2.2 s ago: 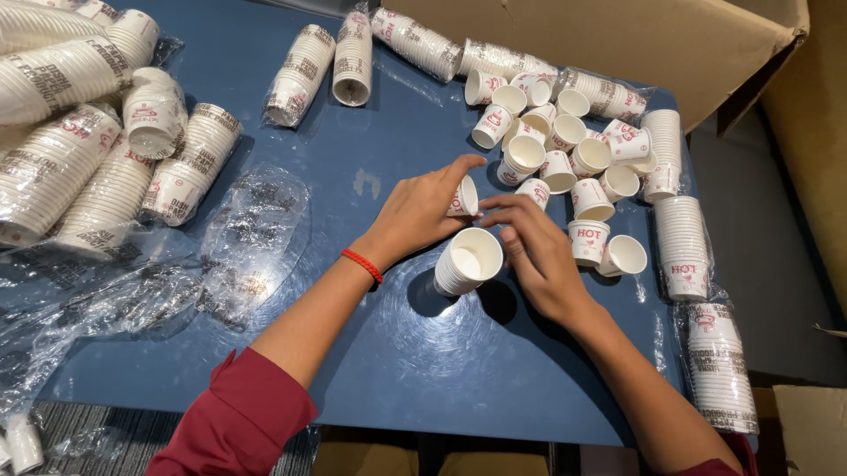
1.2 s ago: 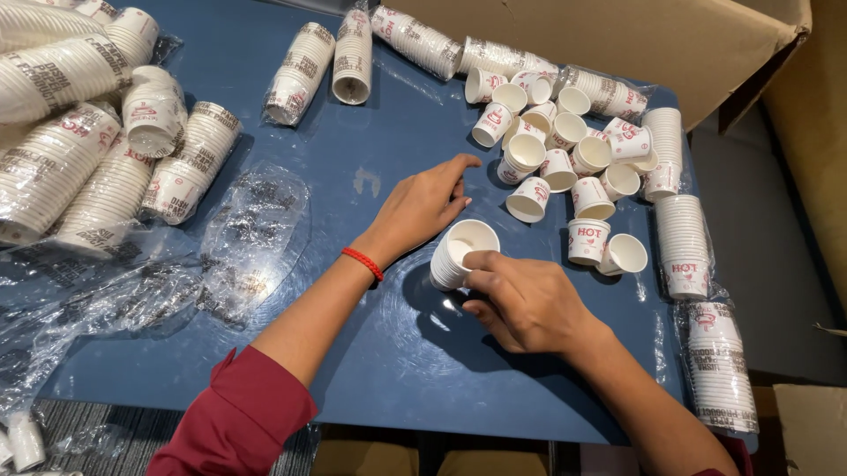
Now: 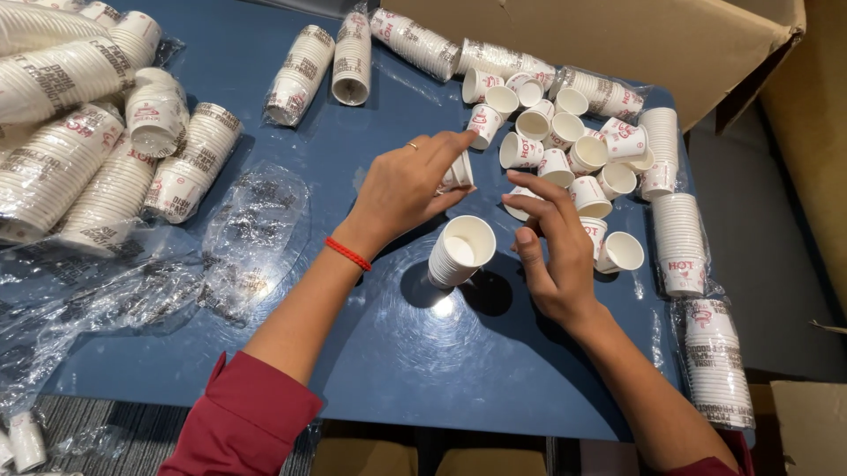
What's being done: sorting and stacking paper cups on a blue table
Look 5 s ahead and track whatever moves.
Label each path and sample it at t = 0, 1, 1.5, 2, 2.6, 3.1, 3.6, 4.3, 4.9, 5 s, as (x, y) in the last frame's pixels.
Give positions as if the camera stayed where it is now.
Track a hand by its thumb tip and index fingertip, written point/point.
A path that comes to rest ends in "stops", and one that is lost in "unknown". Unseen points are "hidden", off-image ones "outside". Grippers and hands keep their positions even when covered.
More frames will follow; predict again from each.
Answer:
tall stack of paper cups: (461, 253) (461, 253) (461, 253) (485, 254) (482, 247) stops
short stack of paper cups: (454, 171) (448, 175) (453, 181) (452, 182) (474, 198) (476, 203) (451, 198) (473, 195) (462, 197) (462, 194)
white paper cup: hidden (486, 238) (478, 256) (494, 241) (488, 244) (488, 244) (488, 244) hidden hidden hidden
white paper cup: hidden hidden hidden hidden hidden hidden (534, 219) (482, 241) stops
white paper cup: hidden hidden hidden hidden hidden hidden hidden hidden (526, 192) (552, 182)
left hand: (471, 192)/(472, 131) (475, 183)/(456, 105) (478, 186)/(460, 109) (482, 186)/(455, 106) (492, 222)/(483, 136) (489, 224)/(489, 159) (477, 202)/(456, 144) (484, 222)/(484, 159) (483, 217)/(472, 149) (486, 214)/(468, 147)
right hand: (519, 225)/(509, 199) (511, 272)/(493, 263) (480, 293)/(483, 273) (476, 281)/(484, 252) (550, 216)/(527, 210) (516, 226)/(482, 217) (554, 244)/(566, 239) (517, 226)/(504, 214) (538, 213)/(550, 198) (557, 206)/(578, 178)

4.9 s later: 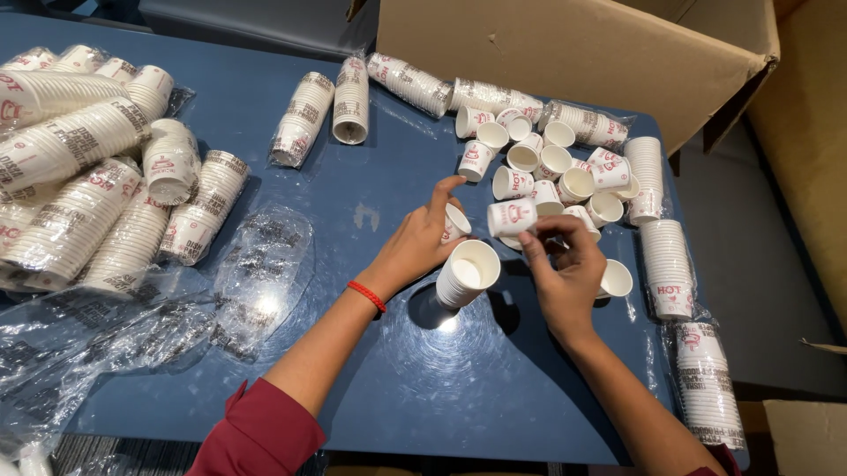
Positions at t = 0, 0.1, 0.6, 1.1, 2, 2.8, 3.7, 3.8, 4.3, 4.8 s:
short stack of paper cups: (453, 222) (452, 220) (453, 220) (460, 223) (470, 252) hidden hidden hidden hidden hidden
white paper cup: (512, 217) (535, 208) (471, 262) (476, 259) hidden hidden hidden hidden hidden hidden
white paper cup: (475, 160) (475, 160) (475, 160) (475, 160) (475, 160) (442, 182) (527, 276) (532, 249) (506, 258) hidden
left hand: (474, 240)/(460, 177) (477, 237)/(456, 174) (476, 238)/(459, 173) (477, 238)/(466, 179) (463, 174)/(435, 132) (458, 184)/(446, 162) (500, 324)/(462, 260) (492, 315)/(442, 230) (475, 296)/(458, 243) (457, 286)/(497, 281)
right hand: (525, 236)/(535, 223) (541, 230)/(560, 203) (499, 292)/(475, 272) (494, 267)/(470, 242) (497, 298)/(485, 287) (500, 283)/(520, 276) (539, 288)/(540, 291) (543, 266)/(543, 264) (520, 260)/(519, 252) (476, 319)/(464, 235)

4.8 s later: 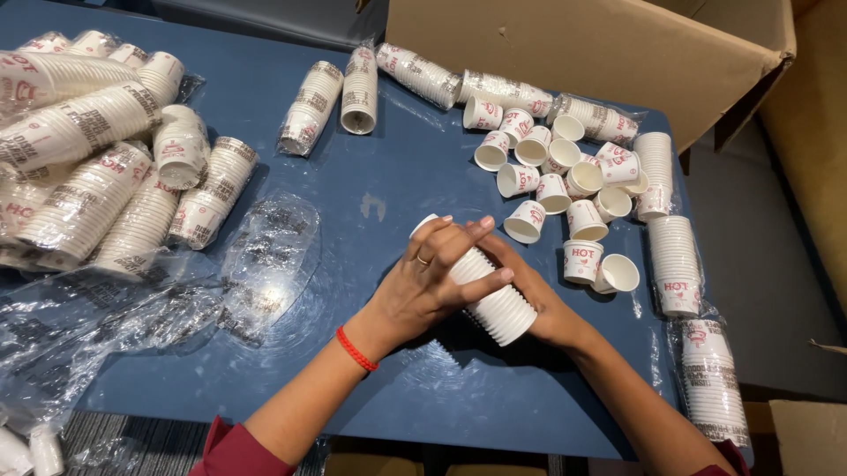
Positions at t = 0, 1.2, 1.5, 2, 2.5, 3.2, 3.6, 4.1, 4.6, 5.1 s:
tall stack of paper cups: (474, 279) (496, 250) (509, 258) (512, 283) (489, 292) stops
clear plastic sleeve: (270, 266) (370, 240) (374, 232) (393, 250) (391, 273) (387, 305) (397, 307) (392, 256) (349, 286) (387, 339)
left hand: (468, 278)/(510, 272) (374, 271)/(357, 217) (384, 243)/(375, 217) (408, 259)/(394, 226) (406, 269)/(402, 231) (386, 282)/(432, 254) (402, 305)/(437, 264) (294, 243)/(345, 214) (325, 267)/(357, 229) (333, 282)/(390, 264)
right hand: (487, 310)/(475, 227) (516, 268)/(481, 209) (530, 248)/(486, 226) (521, 256)/(495, 264) (558, 240)/(590, 194) (422, 271)/(414, 233) (435, 272)/(433, 261) (437, 277)/(453, 280) (367, 353)/(365, 306) (566, 320)/(592, 312)

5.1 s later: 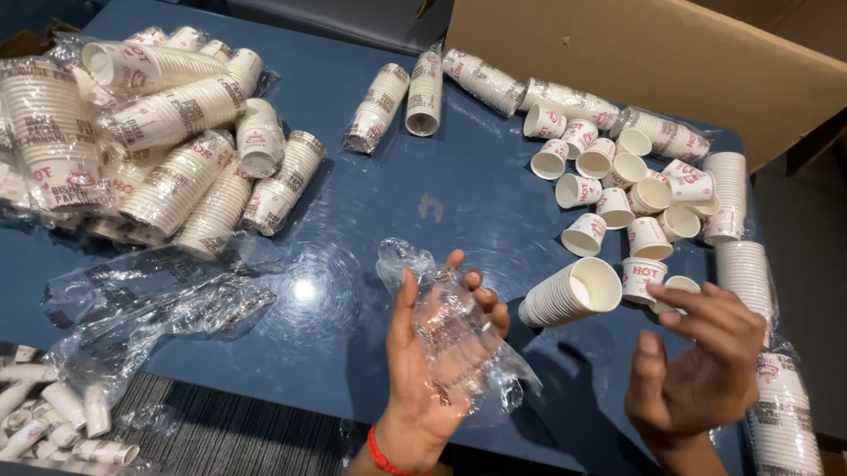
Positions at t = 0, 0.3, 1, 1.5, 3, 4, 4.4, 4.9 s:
tall stack of paper cups: (570, 294) (570, 294) (571, 335) (544, 370) (488, 237) (499, 225) (485, 238) (464, 225)
clear plastic sleeve: (453, 331) (465, 330) (447, 243) (431, 237) (463, 181) (486, 209) (475, 227) (457, 221)
left hand: (402, 270)/(456, 258) (414, 271)/(467, 259) (427, 210)/(439, 208) (416, 203)/(428, 194) (484, 221)/(501, 215) (498, 228)/(511, 223) (492, 233)/(502, 234) (460, 213)/(461, 200)
right hand: (642, 329)/(674, 323) (616, 274)/(632, 245) (602, 346)/(545, 297) (556, 427)/(517, 348) (492, 269)/(503, 229) (514, 262)/(527, 255) (507, 271)/(519, 275) (502, 260)/(504, 250)

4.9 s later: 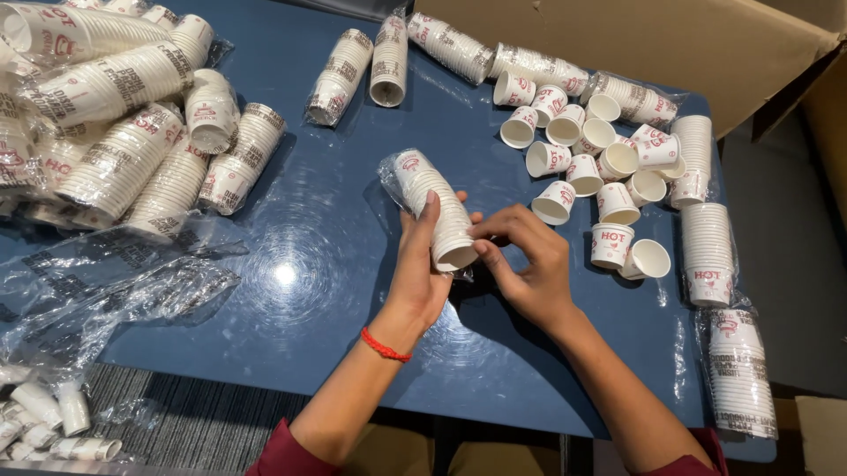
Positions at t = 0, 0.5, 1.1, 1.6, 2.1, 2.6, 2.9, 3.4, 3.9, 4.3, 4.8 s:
tall stack of paper cups: (434, 210) (453, 202) (449, 209) (448, 209) (477, 210) (524, 192) (490, 203) (478, 206) (417, 196) (481, 205) (415, 226)
clear plastic sleeve: (429, 208) (449, 200) (448, 209) (448, 212) (477, 213) (524, 202) (490, 216) (480, 219) (420, 206) (479, 205) (415, 226)
left hand: (431, 199)/(434, 186) (495, 259)/(402, 177) (454, 244)/(448, 180) (451, 235)/(436, 181) (482, 246)/(483, 184) (523, 282)/(549, 254) (458, 219)/(425, 182) (491, 231)/(485, 209) (433, 211)/(429, 194) (494, 237)/(475, 198) (411, 205)/(425, 197)
right hand: (474, 244)/(476, 234) (499, 224)/(500, 231) (472, 265)/(488, 258) (474, 265)/(489, 238) (498, 251)/(511, 227) (533, 223)/(558, 223) (511, 247)/(532, 237) (480, 263)/(508, 261) (449, 301)/(451, 257) (504, 254)/(517, 242) (470, 293)/(464, 261)

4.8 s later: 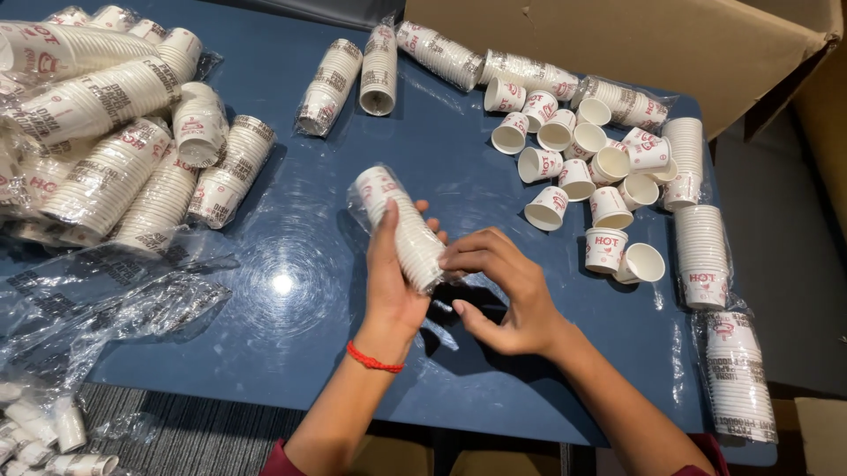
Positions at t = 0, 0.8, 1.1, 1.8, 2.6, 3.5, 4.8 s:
tall stack of paper cups: (402, 229) (443, 235) (392, 207) (159, 112) stops
clear plastic sleeve: (402, 229) (440, 234) (391, 205) (159, 112) stops
clear plastic sleeve: (130, 311) (130, 311) (130, 311) (130, 311) (152, 300) (196, 283) (391, 249)
clear plastic sleeve: (95, 271) (95, 271) (95, 271) (95, 271) (65, 287) (140, 294) (140, 294)
left hand: (398, 208)/(413, 200) (445, 222)/(449, 211) (403, 223)/(363, 165) (205, 229)/(139, 178) (172, 322)/(102, 323) (210, 303)/(95, 284) (332, 245)/(334, 237)
right hand: (458, 295)/(450, 264) (468, 273)/(481, 267) (453, 286)/(466, 256) (442, 277)/(440, 248) (438, 280)/(430, 256) (439, 277)/(430, 255) (469, 241)/(476, 201)

